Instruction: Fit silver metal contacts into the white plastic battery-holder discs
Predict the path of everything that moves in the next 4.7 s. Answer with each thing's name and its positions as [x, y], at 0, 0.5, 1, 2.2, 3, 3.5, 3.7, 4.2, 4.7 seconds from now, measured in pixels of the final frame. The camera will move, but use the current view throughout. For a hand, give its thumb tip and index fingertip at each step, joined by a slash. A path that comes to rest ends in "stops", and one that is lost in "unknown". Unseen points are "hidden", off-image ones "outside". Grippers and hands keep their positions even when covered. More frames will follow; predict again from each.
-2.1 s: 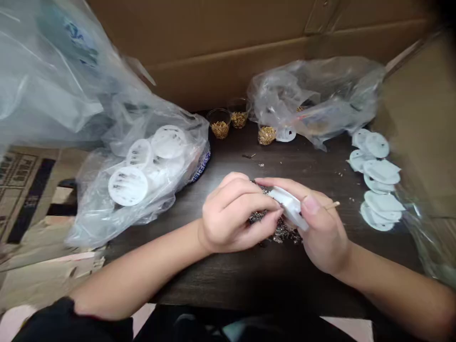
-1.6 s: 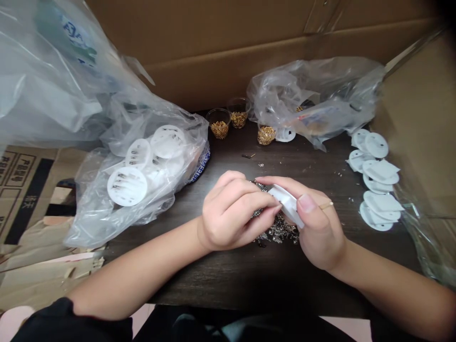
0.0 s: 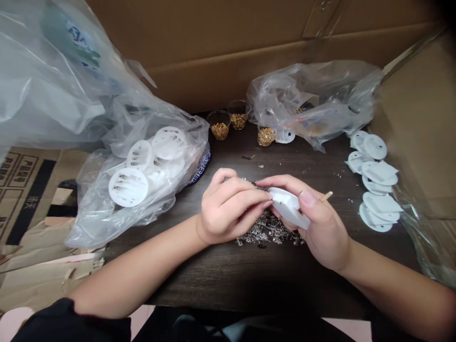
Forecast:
white plastic battery-holder disc: [288, 206] [274, 195] [249, 188] [252, 186] [252, 191] [251, 185] [251, 185] [255, 190] [241, 183]
thin wooden stick: [324, 198] [295, 213] [304, 164] [290, 211] [284, 214] [285, 210] [284, 210] [298, 186] [277, 153]
left hand: [268, 201]/[271, 199] [262, 190]/[268, 180] [244, 168]/[253, 165] [245, 193]/[248, 181] [244, 194]/[247, 186] [251, 192]/[251, 183] [251, 191]/[251, 183] [247, 185]/[251, 168] [235, 170]/[248, 170]
right hand: [294, 189]/[259, 187] [254, 221]/[270, 159] [250, 187]/[251, 179] [260, 192]/[255, 181] [255, 198]/[251, 188] [257, 194]/[254, 184] [257, 193]/[254, 184] [260, 181]/[260, 160] [271, 168]/[259, 154]

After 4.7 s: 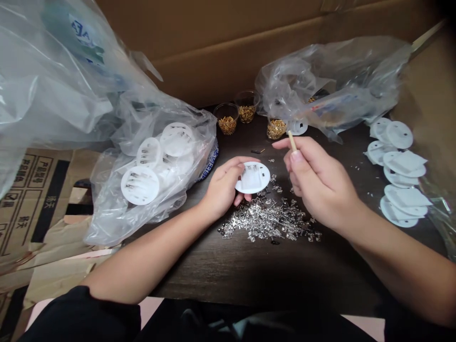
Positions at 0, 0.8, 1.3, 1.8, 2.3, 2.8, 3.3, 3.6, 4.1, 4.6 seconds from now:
white plastic battery-holder disc: [252, 178] [244, 175] [238, 167] [246, 177] [242, 175] [242, 174] [240, 177] [235, 178] [233, 173] [233, 172]
thin wooden stick: [293, 144] [246, 170] [240, 158] [265, 175] [308, 130] [287, 121] [287, 126] [279, 164] [235, 182] [233, 178]
left hand: [246, 165]/[260, 164] [237, 159]/[245, 166] [232, 158]/[239, 164] [237, 163]/[245, 167] [235, 159]/[243, 162] [235, 159]/[243, 162] [231, 155]/[243, 165] [217, 149]/[240, 166] [214, 148]/[237, 164] [214, 151]/[236, 164]
right hand: [287, 160]/[272, 146] [253, 173]/[254, 175] [245, 164]/[245, 168] [269, 181]/[277, 188] [299, 132]/[293, 125] [278, 130]/[281, 133] [278, 139]/[283, 143] [275, 168]/[273, 170] [242, 184]/[240, 187] [242, 182]/[241, 186]

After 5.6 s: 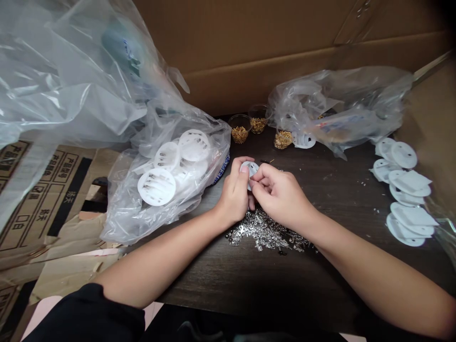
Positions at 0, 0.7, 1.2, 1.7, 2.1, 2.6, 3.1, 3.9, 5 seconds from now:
white plastic battery-holder disc: [249, 174] [250, 171] [249, 176] [251, 175] [246, 172] [254, 185] [262, 178] [281, 194] [259, 192]
thin wooden stick: hidden hidden [247, 180] [248, 182] [249, 179] [271, 162] [292, 166] [314, 219] [291, 174]
left hand: [247, 164]/[254, 165] [240, 162]/[248, 168] [228, 161]/[252, 169] [236, 164]/[252, 168] [230, 157]/[248, 166] [231, 161]/[261, 174] [259, 185]/[255, 165] [269, 200]/[278, 191] [253, 163]/[278, 173]
right hand: [252, 184]/[254, 189] [250, 185]/[249, 190] [253, 186]/[252, 190] [254, 186]/[253, 193] [253, 187]/[252, 191] [261, 168]/[259, 163] [274, 171]/[268, 170] [295, 199]/[290, 199] [270, 180]/[270, 183]

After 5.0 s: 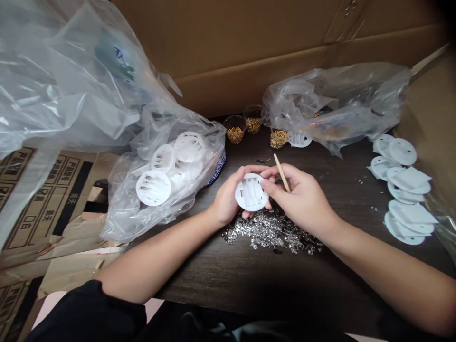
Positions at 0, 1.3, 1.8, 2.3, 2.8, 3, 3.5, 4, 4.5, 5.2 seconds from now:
white plastic battery-holder disc: [252, 192] [241, 184] [237, 180] [226, 174] [236, 191] [239, 194] [238, 188] [240, 195] [266, 201] [320, 189]
thin wooden stick: [282, 174] [245, 189] [245, 187] [246, 184] [247, 192] [243, 193] [246, 193] [257, 203] [279, 191] [321, 179]
left hand: [244, 164]/[271, 172] [228, 162]/[245, 177] [247, 176]/[244, 182] [239, 171]/[240, 179] [225, 173]/[248, 186] [231, 178]/[253, 189] [256, 197]/[247, 187] [227, 188]/[236, 191] [261, 207]/[259, 197] [255, 189]/[264, 183]
right hand: [262, 180]/[262, 183] [247, 195]/[241, 191] [242, 198]/[243, 202] [247, 198]/[246, 198] [251, 206]/[247, 205] [248, 207]/[245, 206] [255, 205]/[252, 209] [241, 213]/[242, 205] [276, 192]/[253, 181] [305, 193]/[309, 175]

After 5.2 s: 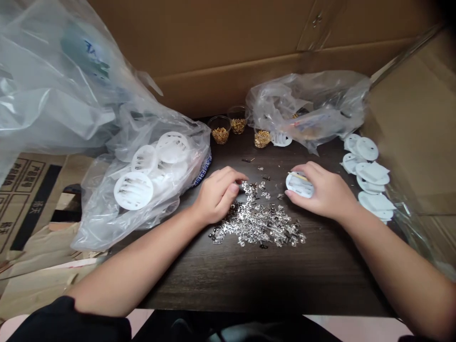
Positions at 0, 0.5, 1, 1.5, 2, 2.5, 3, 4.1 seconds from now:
white plastic battery-holder disc: [300, 185] [297, 184] [297, 184] [296, 184] [276, 195] [271, 204] [272, 216] [265, 193]
thin wooden stick: [301, 176] [294, 183] [292, 184] [292, 185] [285, 207] [293, 236] [294, 266] [275, 179]
left hand: [239, 188]/[248, 182] [242, 184]/[247, 185] [242, 184]/[247, 188] [243, 184]/[245, 188] [262, 204]/[262, 193] [260, 208]/[263, 198] [258, 215]/[253, 210] [258, 206]/[254, 195]
right hand: [288, 190]/[291, 173] [288, 186]/[287, 168] [287, 185]/[286, 169] [286, 187]/[285, 169] [262, 207]/[275, 173] [281, 208]/[284, 215] [283, 221]/[283, 234] [281, 186]/[268, 182]

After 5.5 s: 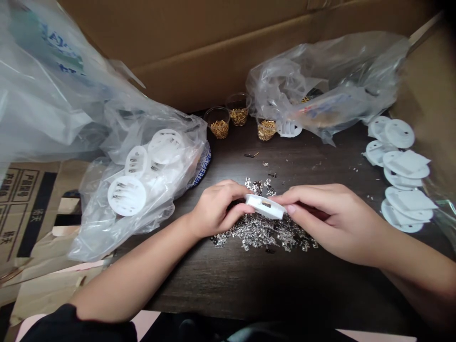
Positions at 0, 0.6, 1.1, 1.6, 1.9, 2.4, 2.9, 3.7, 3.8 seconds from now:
white plastic battery-holder disc: [266, 206] [262, 198] [232, 158] [235, 161] [234, 163] [269, 154] [240, 161] [242, 168] [246, 167]
thin wooden stick: hidden [279, 195] [279, 174] [276, 173] [284, 169] [300, 159] [294, 166] [285, 152] [287, 152]
left hand: [255, 213]/[252, 197] [253, 203]/[262, 171] [224, 167]/[223, 164] [230, 164]/[228, 164] [230, 164]/[228, 165] [256, 151]/[256, 157] [242, 149]/[247, 150] [242, 167]/[247, 151] [245, 170]/[252, 151]
right hand: [288, 209]/[271, 210] [278, 196]/[271, 199] [276, 179]/[270, 174] [276, 177]/[273, 179] [278, 173]/[277, 173] [290, 162]/[288, 163] [286, 169]/[282, 168] [285, 154]/[274, 150] [283, 154]/[273, 150]

